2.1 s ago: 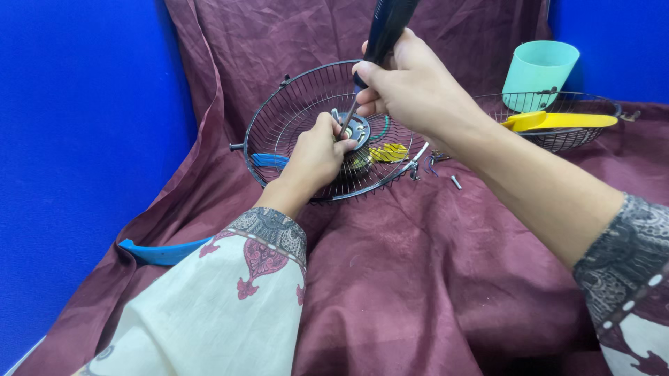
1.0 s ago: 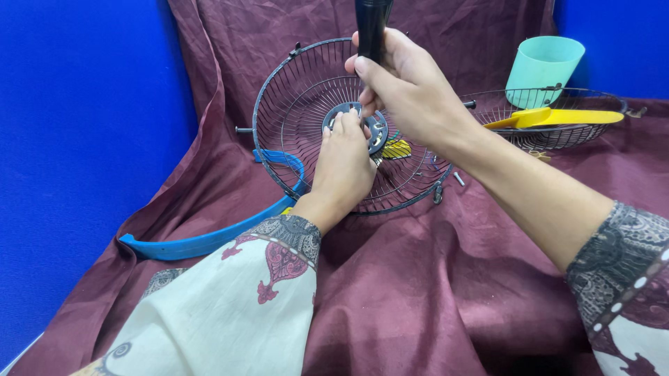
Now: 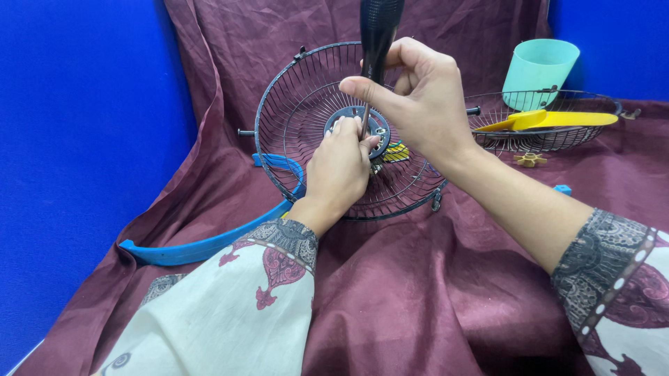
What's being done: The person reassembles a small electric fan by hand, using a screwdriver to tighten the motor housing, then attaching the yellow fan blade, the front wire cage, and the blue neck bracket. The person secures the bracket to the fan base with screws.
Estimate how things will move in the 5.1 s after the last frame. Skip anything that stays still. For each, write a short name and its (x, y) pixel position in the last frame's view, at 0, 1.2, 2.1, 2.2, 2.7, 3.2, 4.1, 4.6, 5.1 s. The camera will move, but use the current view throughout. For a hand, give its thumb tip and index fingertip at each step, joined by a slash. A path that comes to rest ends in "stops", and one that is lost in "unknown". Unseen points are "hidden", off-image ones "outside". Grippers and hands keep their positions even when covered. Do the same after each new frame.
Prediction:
black-handled screwdriver: hidden (393, 68) (530, 129) (529, 144) (506, 140) (507, 162) (492, 188) stops
wire fan cage with motor: (356, 133) (338, 131) (341, 127) (339, 126) (327, 124) (333, 128) (330, 128) (331, 128) (336, 129)
left hand: (374, 137)/(359, 141) (357, 149)/(344, 123) (363, 151)/(349, 120) (363, 149)/(348, 119) (355, 147)/(342, 119) (350, 157)/(348, 123) (351, 156)/(344, 126) (352, 154)/(346, 128) (350, 163)/(349, 129)
right hand: (351, 86)/(367, 77) (345, 90)/(361, 93) (495, 157)/(529, 146) (495, 168)/(525, 156) (514, 165)/(499, 141) (541, 163)/(504, 156) (376, 132)/(362, 128) (347, 146)/(341, 142) (364, 136)/(375, 136)

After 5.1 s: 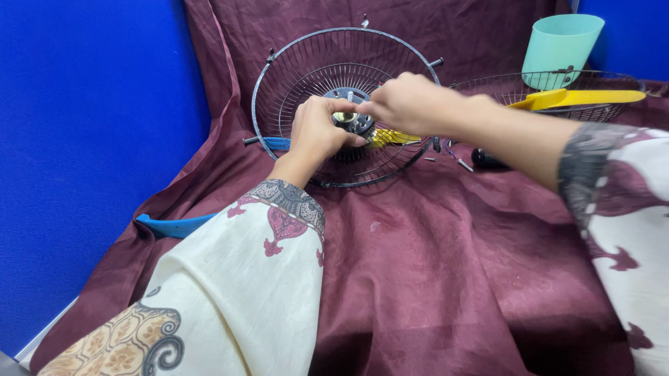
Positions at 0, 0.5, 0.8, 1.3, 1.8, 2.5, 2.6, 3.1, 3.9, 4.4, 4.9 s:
black-handled screwdriver: (491, 160) (538, 131) (465, 28) (414, 38) (447, 3) (424, 13) (422, 15) (389, 11) (365, 9) (369, 16) (379, 12)
left hand: (360, 144)/(359, 109) (354, 143)/(346, 109) (355, 140)/(347, 105) (356, 139)/(348, 105) (355, 141)/(348, 106) (357, 140)/(348, 105) (357, 140)/(348, 105) (356, 138)/(349, 105) (358, 137)/(350, 105) (359, 138)/(353, 106) (363, 139)/(349, 99)
right hand: (375, 116)/(385, 116) (503, 144)/(473, 124) (480, 10)/outside (429, 22)/(428, 32) (427, 42)/(449, 33) (394, 72)/(407, 57) (391, 75)/(402, 59) (367, 64)/(377, 41) (355, 57)/(357, 40) (352, 74)/(372, 45) (356, 67)/(376, 29)

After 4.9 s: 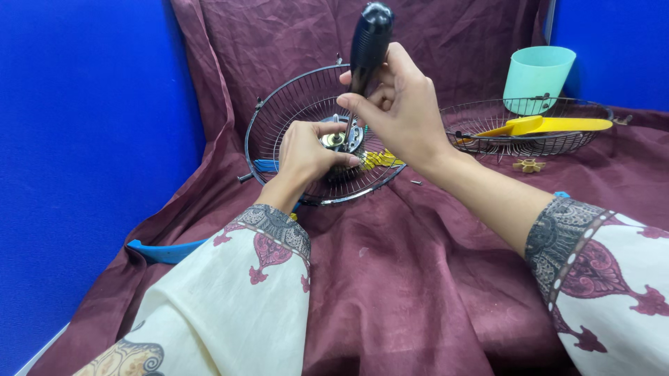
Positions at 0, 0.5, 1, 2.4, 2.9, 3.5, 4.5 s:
black-handled screwdriver: (361, 73) (342, 61) (363, 62) (372, 59) (372, 65) (375, 63) (368, 69)
left hand: (355, 165)/(342, 126) (356, 159)/(326, 120) (358, 165)/(340, 123) (367, 163)/(350, 128) stops
right hand: (347, 101)/(366, 67) (338, 87)/(343, 59) (342, 81)/(352, 53) (360, 76)/(367, 61) (359, 81)/(373, 60) (364, 81)/(374, 49) (359, 87)/(361, 72)

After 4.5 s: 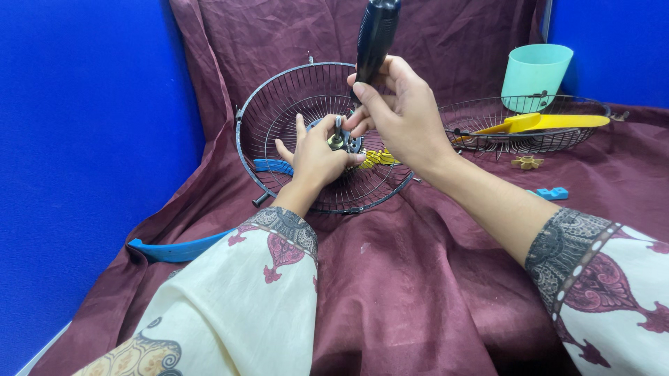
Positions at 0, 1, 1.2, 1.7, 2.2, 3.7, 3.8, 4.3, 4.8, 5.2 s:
black-handled screwdriver: (367, 69) (361, 77) (355, 77) (370, 73) (368, 74) (386, 69) (396, 65) (393, 71) (385, 74) (366, 73)
left hand: (367, 160)/(346, 127) (366, 159)/(345, 136) (364, 159)/(344, 135) (363, 160)/(341, 136) (363, 158)/(342, 135) (343, 153)/(345, 129) stops
right hand: (358, 87)/(361, 72) (349, 103)/(357, 74) (350, 100)/(347, 81) (361, 95)/(360, 74) (346, 98)/(369, 67) (370, 81)/(381, 73) (379, 68)/(393, 68) (372, 80)/(388, 71) (364, 88)/(380, 70) (351, 87)/(368, 72)

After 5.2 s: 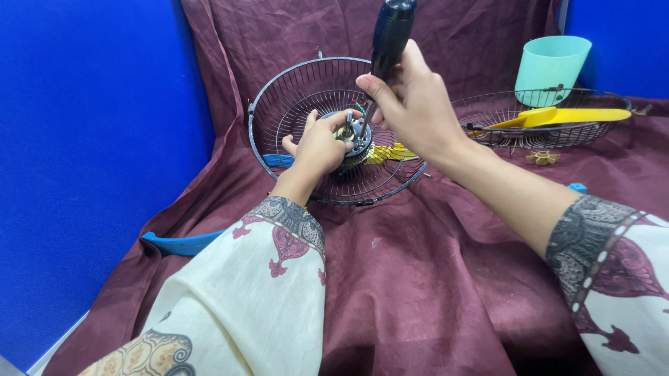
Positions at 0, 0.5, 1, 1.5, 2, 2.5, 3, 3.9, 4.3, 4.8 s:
black-handled screwdriver: (380, 68) (383, 60) (375, 65) (390, 61) (394, 61) (388, 58) (391, 66) (392, 67) (404, 60) (411, 59)
left hand: (355, 147)/(360, 118) (354, 149)/(360, 121) (354, 148)/(358, 122) (350, 128)/(352, 120) (344, 117)/(349, 119) (351, 115)/(353, 116) (358, 104)/(352, 111) (344, 120)/(356, 117) (348, 117)/(358, 113) (351, 117)/(360, 111)
right hand: (365, 82)/(383, 67) (364, 82)/(381, 65) (363, 86)/(369, 78) (371, 74)/(377, 54) (378, 76)/(389, 51) (369, 82)/(392, 60) (372, 92)/(381, 76) (371, 95)/(382, 77) (384, 80)/(384, 68) (386, 76)/(396, 59)

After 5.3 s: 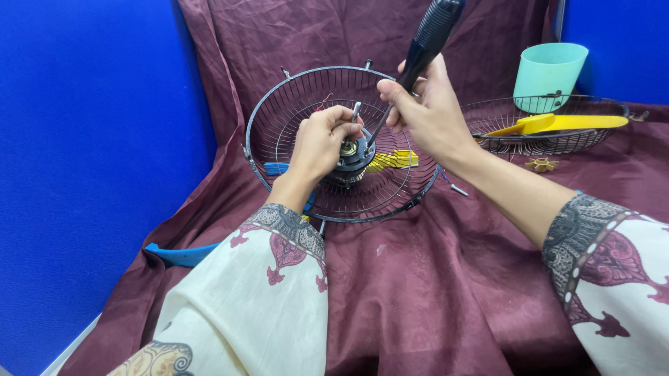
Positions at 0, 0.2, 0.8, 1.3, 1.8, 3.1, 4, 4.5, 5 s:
black-handled screwdriver: (413, 69) (404, 67) (412, 68) (408, 62) (405, 63) (462, 71) (508, 182) (505, 191) (496, 190)
left hand: (354, 125)/(359, 123) (355, 126)/(359, 126) (355, 125)/(358, 127) (363, 160)/(348, 129) (356, 156)/(347, 126) (355, 158)/(348, 129) (341, 137)/(351, 128) (344, 138)/(353, 128) (344, 127)/(348, 125)
right hand: (387, 87)/(405, 64) (397, 76)/(395, 67) (393, 83)/(399, 71) (394, 80)/(390, 77) (389, 68)/(383, 69) (430, 63)/(454, 81) (468, 197)/(496, 189) (470, 194)/(508, 185) (399, 136)/(420, 92)

